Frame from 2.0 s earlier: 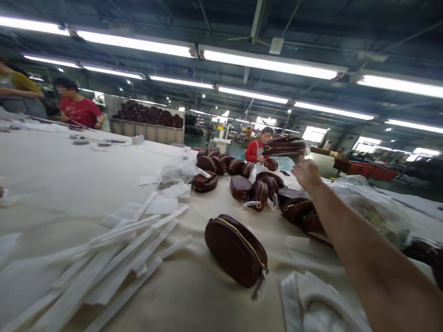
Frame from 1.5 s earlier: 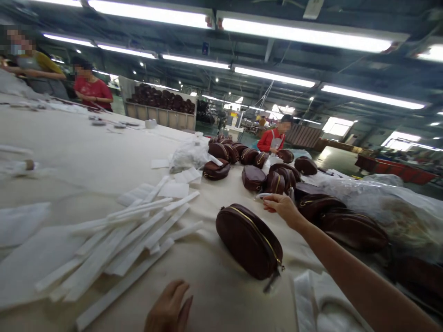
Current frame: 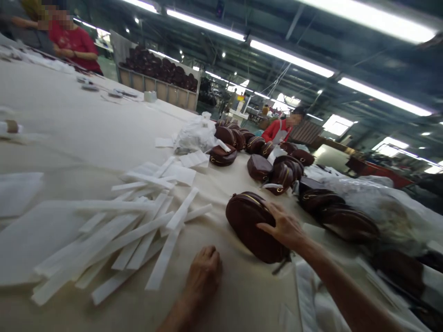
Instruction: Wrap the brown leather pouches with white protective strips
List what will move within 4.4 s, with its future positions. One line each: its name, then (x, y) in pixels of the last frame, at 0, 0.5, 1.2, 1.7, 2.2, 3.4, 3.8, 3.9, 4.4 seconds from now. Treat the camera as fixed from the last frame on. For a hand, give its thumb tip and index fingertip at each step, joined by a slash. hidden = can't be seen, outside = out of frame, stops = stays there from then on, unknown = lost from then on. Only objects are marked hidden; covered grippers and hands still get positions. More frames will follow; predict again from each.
brown oval leather pouch with gold zipper: (255, 227) (251, 321) (246, 322) outside outside hidden outside outside outside
narrow white foam strip: hidden hidden hidden hidden hidden (187, 199) (202, 198) (223, 202) hidden
left hand: (215, 260)/(218, 263) outside/(243, 316) (239, 317)/(238, 306) outside outside unknown
right hand: (256, 219)/(256, 200) (277, 321)/(263, 301) (259, 323)/(261, 312) outside/(278, 321) outside (176, 222)/(171, 217) (202, 208)/(202, 197) (221, 214)/(221, 204) outside

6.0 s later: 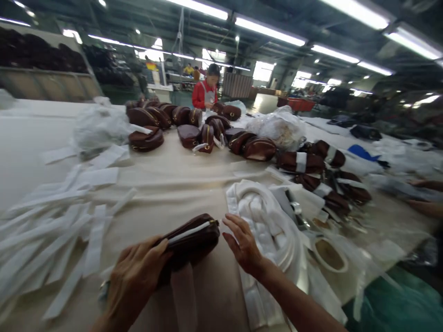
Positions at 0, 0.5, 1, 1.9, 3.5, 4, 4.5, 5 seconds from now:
brown oval leather pouch with gold zipper: (170, 254) (175, 251) (170, 252) (164, 255) (178, 263) (171, 266) (175, 252) (177, 251)
narrow white foam strip: (186, 234) (185, 234) (184, 235) (179, 239) (194, 240) hidden hidden hidden
wide white protective strip: (242, 267) (242, 267) (240, 243) (180, 197) (133, 264) (161, 287) (185, 307) (162, 217)
left hand: (164, 251)/(166, 243) (166, 250)/(167, 241) (163, 252)/(166, 244) (161, 251)/(161, 236) (166, 261)/(170, 245) (143, 245)/(153, 219) (168, 232)/(175, 220) (168, 234)/(176, 225)
right hand: (229, 234)/(223, 221) (336, 247)/(332, 250) (227, 200)/(230, 199) (192, 201)/(195, 203) (179, 238)/(177, 236) (184, 310)/(187, 309) outside (168, 219)/(175, 216)

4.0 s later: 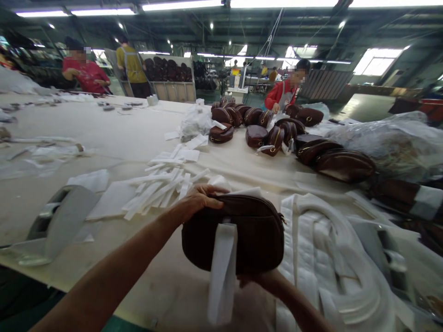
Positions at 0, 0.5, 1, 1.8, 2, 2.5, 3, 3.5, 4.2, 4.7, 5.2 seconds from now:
brown oval leather pouch with gold zipper: (233, 234) (231, 227) (232, 228) (230, 230) (231, 231) (230, 227) (229, 223) (229, 227) (229, 228) (231, 227) (232, 225)
wide white protective strip: (222, 245) (232, 272) (230, 195) (232, 216) (232, 217) (231, 218) (232, 216) (230, 222) (231, 218) stops
left hand: (225, 207)/(229, 193) (232, 209)/(235, 203) (229, 211)/(234, 207) (231, 206)/(228, 207) (225, 207)/(226, 202) (225, 244)/(233, 241) (227, 241)/(238, 240) (223, 251)/(234, 228) (235, 252)/(240, 235) (231, 251)/(235, 236) (226, 245)/(235, 237)
right hand: (234, 272)/(233, 275) (231, 328)/(244, 331) (231, 200)/(236, 200) (232, 224)/(227, 215) (230, 229)/(227, 215) (231, 227)/(228, 216) (236, 234)/(227, 217) (240, 229)/(232, 224) (238, 261)/(229, 226) (242, 258)/(230, 228) (247, 247)/(231, 234)

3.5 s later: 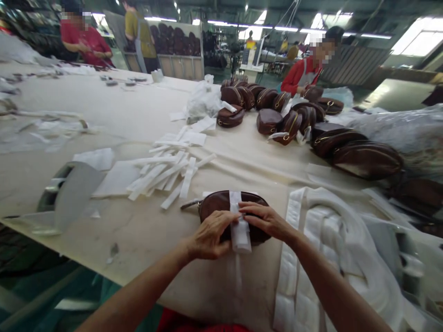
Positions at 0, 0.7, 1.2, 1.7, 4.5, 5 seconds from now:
left hand: (228, 240)/(241, 218) (239, 241)/(246, 225) (235, 240)/(241, 225) (231, 233)/(240, 226) unknown
right hand: (246, 220)/(237, 214) (241, 250)/(234, 215) (245, 247)/(235, 217) (251, 237)/(235, 222) outside unknown

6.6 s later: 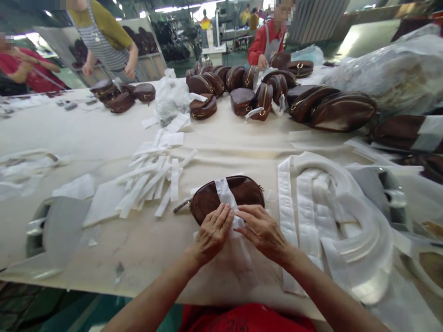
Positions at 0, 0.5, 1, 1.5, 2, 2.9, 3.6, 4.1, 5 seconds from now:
left hand: (226, 225)/(235, 213) (235, 226)/(234, 214) (236, 227)/(233, 215) (227, 225)/(233, 214) (227, 226)/(234, 215) (238, 224)/(236, 218) (237, 225)/(237, 220) (234, 224)/(237, 217) (232, 225)/(239, 218)
right hand: (241, 227)/(235, 215) (237, 225)/(232, 214) (259, 233)/(247, 225) (249, 226)/(241, 219) (250, 223)/(235, 219) (246, 225)/(236, 219) (252, 247)/(240, 248) (258, 267)/(244, 271) (254, 239)/(247, 243)

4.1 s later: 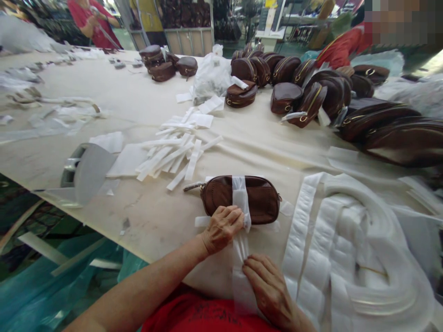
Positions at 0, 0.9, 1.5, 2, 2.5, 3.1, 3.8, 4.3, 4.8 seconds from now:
wide white protective strip: (240, 201) (243, 198) (238, 195) (236, 188) (238, 188) (241, 195) (245, 195) (243, 196) (238, 191)
left hand: (241, 223)/(246, 218) (239, 223)/(247, 218) (234, 234)/(242, 220) (242, 212)/(245, 206) stops
right hand: (254, 275)/(238, 272) (264, 249)/(253, 249) (243, 190)/(241, 195) (239, 188)/(242, 196) (239, 182)/(243, 189) (429, 246)/(427, 245) outside outside (312, 245)/(316, 248)

